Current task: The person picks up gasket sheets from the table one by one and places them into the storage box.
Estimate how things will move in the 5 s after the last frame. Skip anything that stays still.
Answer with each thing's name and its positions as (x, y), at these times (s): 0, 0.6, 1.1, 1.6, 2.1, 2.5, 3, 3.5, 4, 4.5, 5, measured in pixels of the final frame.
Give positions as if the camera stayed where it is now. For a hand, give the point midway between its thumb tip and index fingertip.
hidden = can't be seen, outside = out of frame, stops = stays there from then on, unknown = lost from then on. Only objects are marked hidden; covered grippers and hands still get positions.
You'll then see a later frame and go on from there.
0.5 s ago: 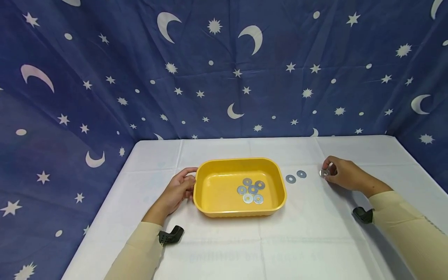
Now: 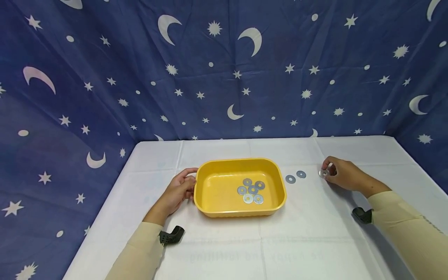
round silver metal washer: (323, 173) (322, 173) (317, 173) (306, 170) (299, 171) (292, 171) (280, 174) (267, 178) (254, 186) (242, 193) (238, 194)
right hand: (323, 175) (323, 172) (318, 170) (307, 168) (300, 169) (293, 170) (282, 172) (268, 177) (256, 184) (243, 191) (238, 192)

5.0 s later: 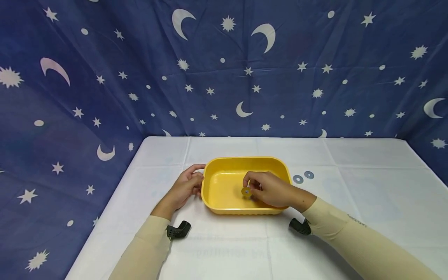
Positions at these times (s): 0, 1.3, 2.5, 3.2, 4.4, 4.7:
right hand: (247, 190) (244, 194) (249, 178) (284, 169) (305, 167) (307, 170)

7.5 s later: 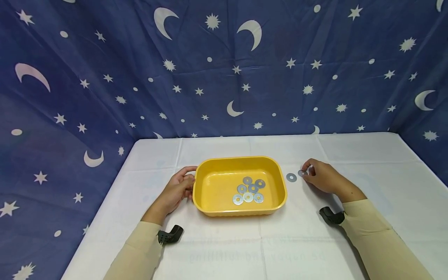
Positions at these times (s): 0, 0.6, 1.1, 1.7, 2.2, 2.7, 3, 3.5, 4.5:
round silver metal washer: (302, 173) (302, 173) (303, 173) (301, 174) (301, 174) (300, 173) (299, 173) (296, 171) (281, 175)
right hand: (301, 174) (301, 174) (302, 174) (301, 174) (301, 175) (300, 173) (299, 172) (296, 169) (281, 175)

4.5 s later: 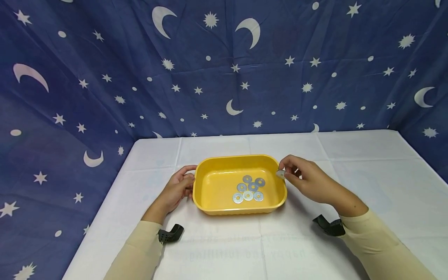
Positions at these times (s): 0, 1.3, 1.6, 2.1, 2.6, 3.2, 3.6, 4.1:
round silver metal washer: (281, 173) (266, 188) (264, 191) hidden hidden hidden (266, 193) (266, 193)
right hand: (281, 173) (265, 192) (264, 194) (264, 190) (264, 188) (260, 188) (266, 177) (284, 167)

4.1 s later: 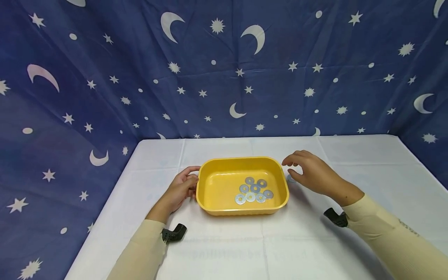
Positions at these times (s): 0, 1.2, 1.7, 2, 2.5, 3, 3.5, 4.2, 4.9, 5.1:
round silver metal washer: hidden (291, 177) (292, 177) (293, 178) (291, 177) (289, 175) (284, 167) (252, 175) (239, 178) (235, 183)
right hand: (286, 169) (289, 179) (291, 179) (291, 180) (289, 179) (288, 175) (281, 167) (249, 174) (237, 177) (233, 179)

